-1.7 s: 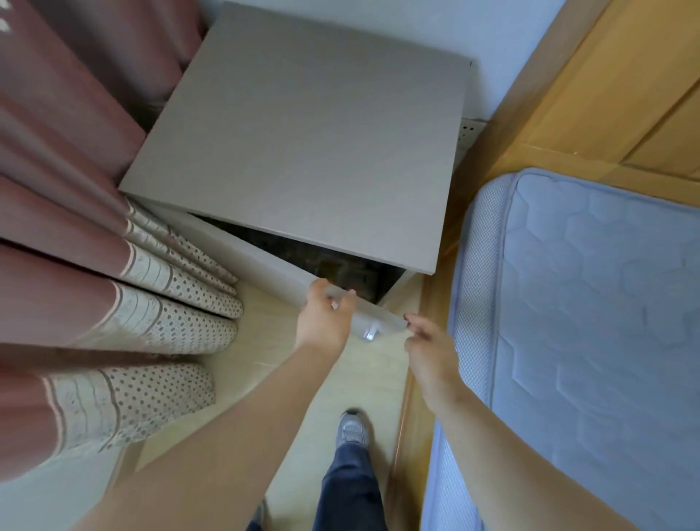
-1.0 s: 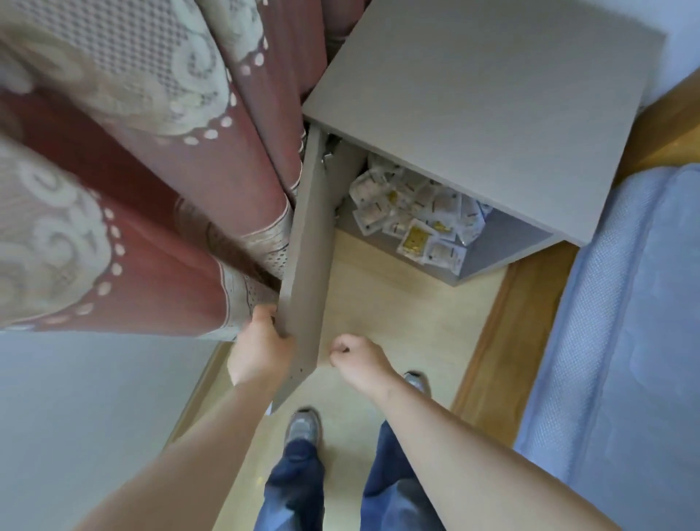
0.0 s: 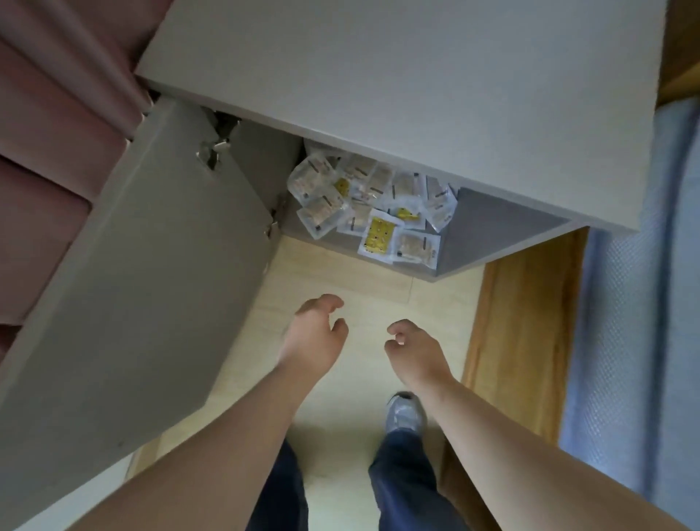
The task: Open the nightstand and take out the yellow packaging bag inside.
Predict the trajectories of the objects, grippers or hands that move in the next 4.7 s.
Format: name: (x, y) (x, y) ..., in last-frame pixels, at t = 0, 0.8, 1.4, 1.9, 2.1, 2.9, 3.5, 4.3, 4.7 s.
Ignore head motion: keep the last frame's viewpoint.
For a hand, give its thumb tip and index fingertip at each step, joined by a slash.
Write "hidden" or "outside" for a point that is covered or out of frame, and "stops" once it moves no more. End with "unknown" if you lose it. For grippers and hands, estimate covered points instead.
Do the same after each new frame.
bunch of yellow and white packets: (380, 235) (380, 235) (375, 237) (376, 247) (336, 238) (340, 256) (348, 240) (319, 238) (326, 253)
left hand: (337, 313)/(340, 294) (338, 234)/(336, 215) (343, 238)/(326, 213) (327, 242)/(329, 234) (332, 240)/(331, 234) (336, 259)/(338, 252) (342, 234)/(344, 234) (320, 241)/(316, 234) (325, 257)/(323, 248)
right hand: (393, 337)/(385, 323) (368, 251)/(387, 226) (370, 263)/(378, 230) (399, 264)/(385, 245) (399, 256)/(391, 245) (389, 244)/(382, 227) (363, 252)/(367, 236) (360, 260)/(362, 227) (373, 257)/(369, 255)

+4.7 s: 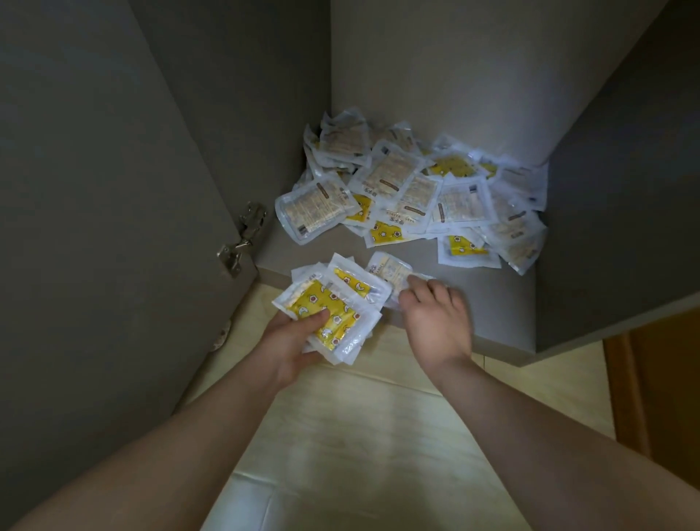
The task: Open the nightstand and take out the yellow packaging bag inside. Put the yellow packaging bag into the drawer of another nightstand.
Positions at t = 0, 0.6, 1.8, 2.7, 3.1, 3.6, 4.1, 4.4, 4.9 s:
bunch of yellow and white packets: (331, 308) (359, 284) hidden hidden hidden hidden hidden hidden hidden
left hand: (331, 311)/(328, 297) (357, 288)/(363, 279) unknown
right hand: (421, 312)/(409, 312) (397, 282)/(382, 278) unknown

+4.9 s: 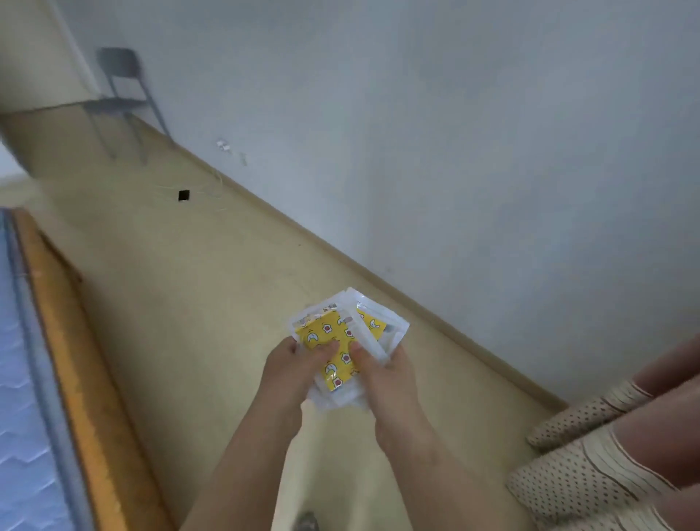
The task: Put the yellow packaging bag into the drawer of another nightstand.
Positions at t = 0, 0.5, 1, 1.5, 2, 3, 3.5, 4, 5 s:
bunch of yellow and white packets: (345, 346) (211, 198) (184, 137) (112, 103) (56, 83) outside outside outside outside
left hand: (341, 348)/(334, 342) (209, 197)/(204, 199) (182, 137)/(180, 138) (111, 104)/(106, 101) (54, 83)/(51, 83) outside outside outside outside
right hand: (354, 347)/(353, 334) (217, 196)/(220, 188) (189, 136)/(188, 132) (120, 105)/(114, 99) (62, 82)/(56, 77) outside outside outside outside

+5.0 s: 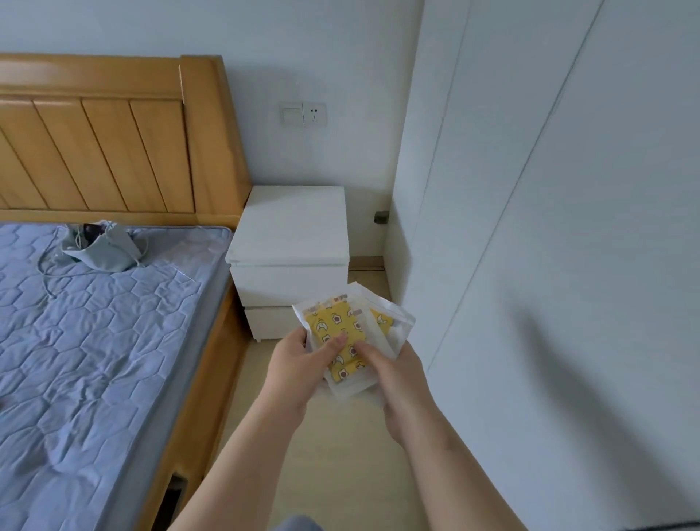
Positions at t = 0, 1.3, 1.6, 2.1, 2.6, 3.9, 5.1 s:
bunch of yellow and white packets: (349, 337) (281, 243) (268, 244) (271, 241) (289, 266) (275, 313) (278, 332)
white nightstand top drawer: (290, 284) (290, 284) (290, 284) (291, 279) (285, 295) (285, 306) (285, 306)
left hand: (346, 334)/(341, 331) (277, 245)/(277, 246) (265, 244)/(263, 246) (268, 242)/(265, 244) (285, 268)/(286, 268) (270, 312)/(261, 304) (277, 330)/(281, 317)
right hand: (354, 344)/(359, 323) (320, 259)/(319, 263) (313, 270)/(313, 261) (316, 276)/(314, 263) (321, 296)/(312, 293) (279, 312)/(282, 309) (292, 331)/(287, 333)

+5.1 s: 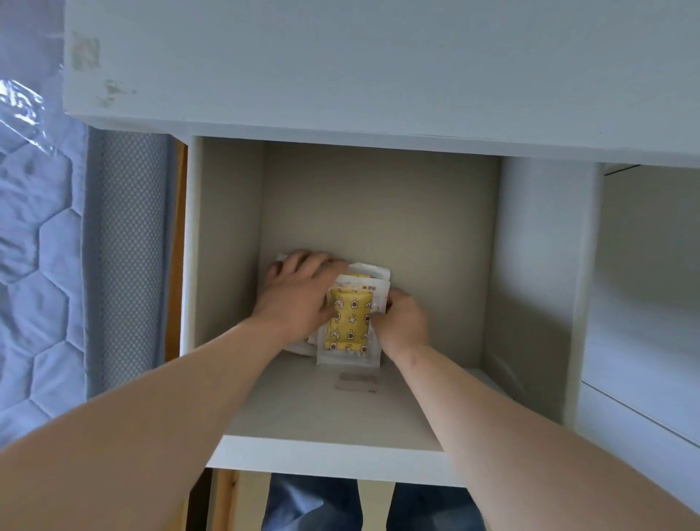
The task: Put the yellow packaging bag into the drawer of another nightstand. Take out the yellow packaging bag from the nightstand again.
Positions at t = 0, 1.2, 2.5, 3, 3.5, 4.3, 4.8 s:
bunch of yellow and white packets: (342, 314) (334, 313) (333, 320) outside hidden hidden hidden
left hand: (338, 303)/(346, 252) (295, 305)/(302, 251) (288, 285)/(307, 250) (597, 337)/(595, 273) unknown
right hand: (378, 309)/(363, 305) (376, 304)/(379, 309) (373, 323)/(372, 309) outside/(682, 350) unknown

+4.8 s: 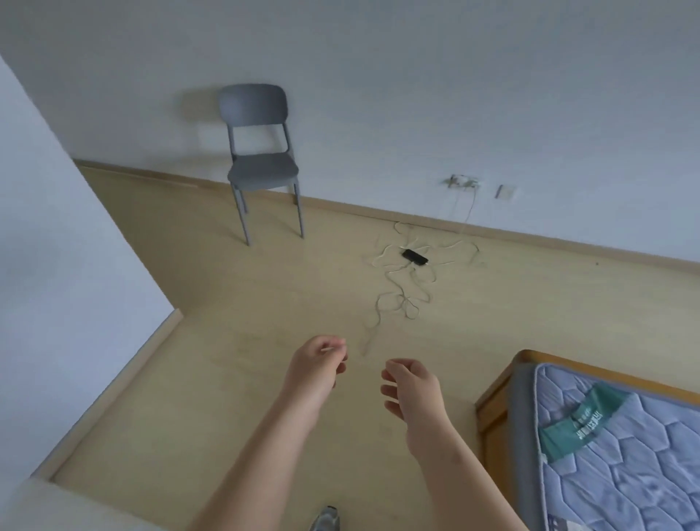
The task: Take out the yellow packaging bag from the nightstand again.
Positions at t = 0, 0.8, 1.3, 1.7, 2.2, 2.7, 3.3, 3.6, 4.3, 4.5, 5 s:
left hand: (345, 340)/(350, 341) (546, 180)/(551, 179) (643, 149)/(649, 148) outside outside outside outside outside unknown
right hand: (389, 362)/(385, 360) (570, 198)/(570, 195) (656, 167)/(655, 164) outside outside outside outside outside unknown

